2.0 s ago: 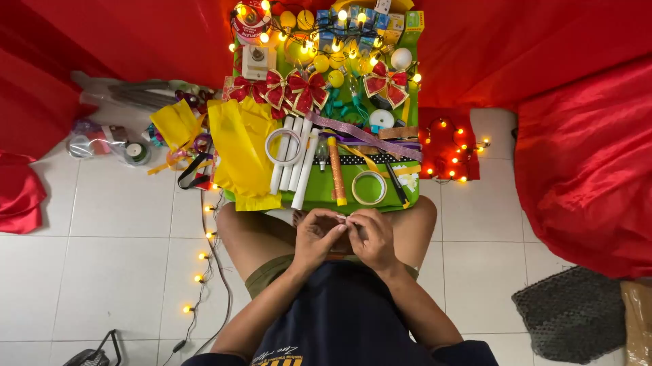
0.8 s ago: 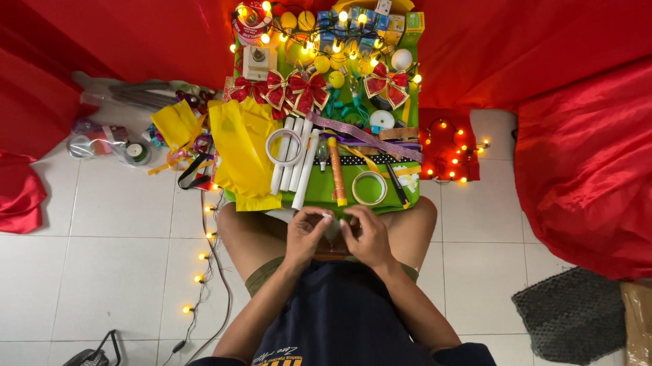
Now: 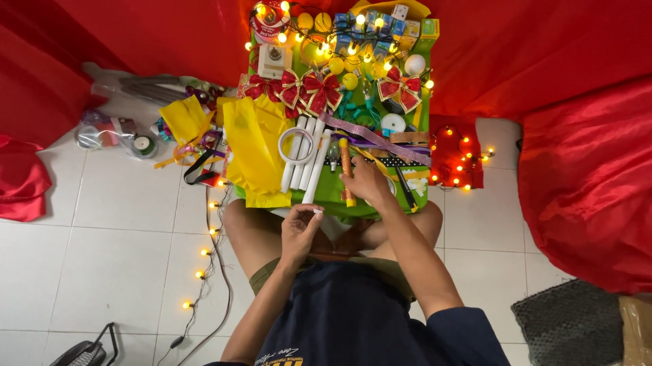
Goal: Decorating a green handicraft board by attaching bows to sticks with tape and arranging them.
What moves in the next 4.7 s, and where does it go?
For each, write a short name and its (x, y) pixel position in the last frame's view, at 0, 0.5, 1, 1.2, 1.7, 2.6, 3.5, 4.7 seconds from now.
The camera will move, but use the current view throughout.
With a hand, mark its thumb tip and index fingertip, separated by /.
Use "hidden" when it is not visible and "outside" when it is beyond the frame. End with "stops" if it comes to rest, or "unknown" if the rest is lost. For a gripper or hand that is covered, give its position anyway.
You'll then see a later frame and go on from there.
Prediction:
orange ribbon-wrapped stick with yellow ends: (346, 172) (346, 171) (344, 176) (354, 184) (369, 186) (360, 190) stops
small piece of double-sided tape: (318, 210) (318, 211) (318, 211) (323, 215) (340, 220) (340, 226) (344, 224) (346, 223)
left hand: (322, 215)/(318, 210) (321, 216)/(318, 210) (321, 216)/(318, 209) (325, 218)/(323, 211) (341, 225)/(338, 220) (339, 232)/(335, 217) (342, 229)/(338, 211) (342, 228)/(338, 210)
right hand: (345, 177)/(356, 165) (344, 186)/(353, 169) (346, 195)/(354, 171) (359, 203)/(361, 178) (367, 210)/(377, 180) (359, 213)/(367, 181) (363, 212)/(365, 184) (365, 209)/(366, 184)

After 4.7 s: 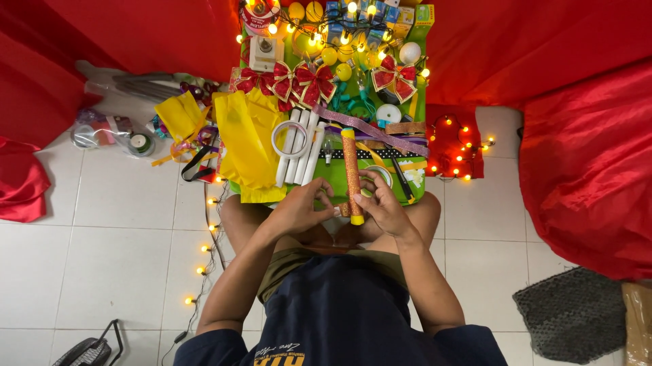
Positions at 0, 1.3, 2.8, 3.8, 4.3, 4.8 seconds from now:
left hand: (333, 215)/(330, 197) (337, 213)/(329, 198) (346, 215)/(340, 205) (342, 210)/(337, 208) (342, 208)/(338, 212) (345, 213)/(341, 206)

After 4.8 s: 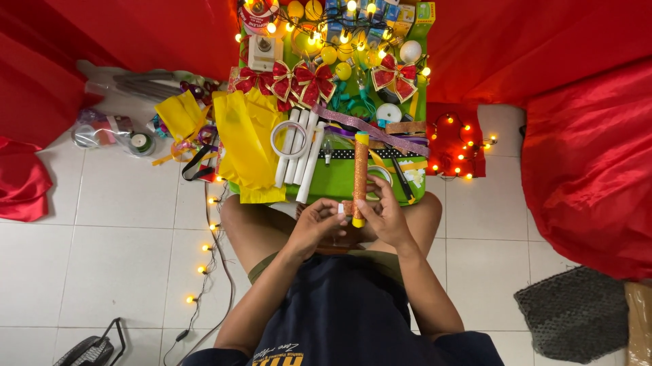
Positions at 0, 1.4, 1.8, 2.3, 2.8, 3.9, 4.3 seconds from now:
small piece of double-sided tape: (340, 208) (340, 209) (341, 211) (341, 210) (340, 210) (339, 206) (341, 194)

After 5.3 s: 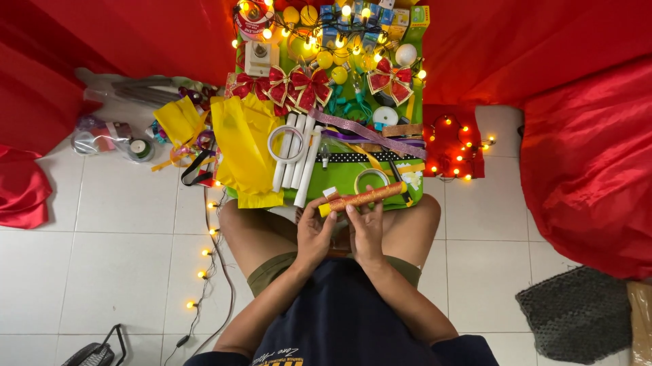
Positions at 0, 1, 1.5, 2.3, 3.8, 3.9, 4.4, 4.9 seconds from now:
orange ribbon-wrapped stick with yellow ends: (363, 198) (342, 245) (350, 244) (344, 248) (335, 245) stops
small piece of double-sided tape: (330, 191) (339, 221) (345, 219) (346, 218) (339, 219) stops
left hand: (342, 214)/(336, 199) (331, 222)/(331, 215) (330, 223)/(334, 212) (337, 223)/(327, 222) (336, 222)/(324, 230) stops
right hand: (348, 208)/(369, 189) (343, 234)/(345, 212) (349, 223)/(347, 221) (350, 221)/(348, 220) (343, 225)/(340, 219) stops

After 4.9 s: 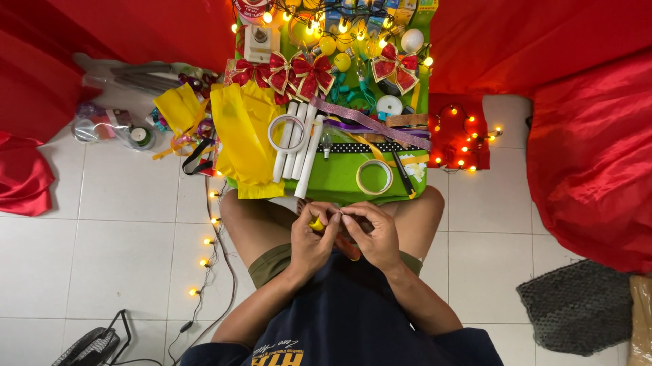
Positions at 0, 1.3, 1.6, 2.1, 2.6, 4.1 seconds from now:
orange ribbon-wrapped stick with yellow ends: (336, 238) (330, 230) (320, 229) (323, 226) (324, 231) (334, 224)
small piece of double-sided tape: (340, 212) (333, 203) (321, 200) stops
small white tape backing paper: hidden (371, 192) (421, 170) (413, 168) stops
left hand: (338, 215)/(324, 225) (327, 204)/(318, 214) (314, 202)/(304, 214) (314, 197)/(305, 208) (315, 198)/(303, 206) (314, 198)/(306, 196)
right hand: (343, 219)/(340, 213) (375, 190)/(372, 193) (418, 169)/(420, 168) (378, 189)/(383, 179) (323, 222)/(326, 212) (342, 234)/(331, 211)

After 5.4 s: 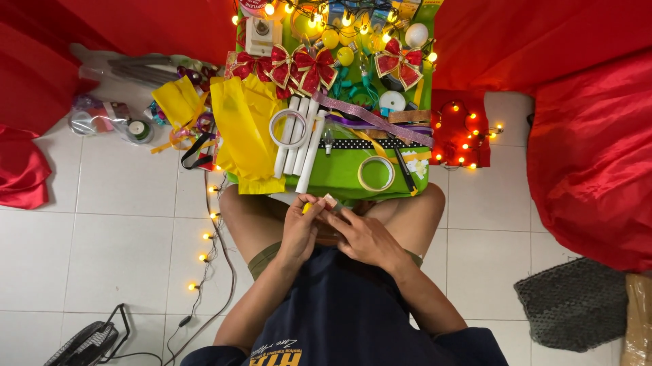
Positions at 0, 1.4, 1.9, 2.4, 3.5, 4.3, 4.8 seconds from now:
orange ribbon-wrapped stick with yellow ends: (339, 224) (340, 223) (340, 223) (338, 223) (339, 229) (340, 238) (341, 240)
left hand: (321, 201)/(314, 200) (321, 200)/(312, 200) (320, 202)/(311, 199) (316, 202)/(312, 200) (324, 221)/(314, 202) (322, 231)/(310, 209) (323, 235)/(310, 211)
right hand: (343, 239)/(322, 214) (343, 231)/(341, 213) (343, 234)/(341, 216) (341, 237)/(342, 215) (344, 240)/(342, 221) (347, 245)/(341, 227) (348, 247)/(342, 229)

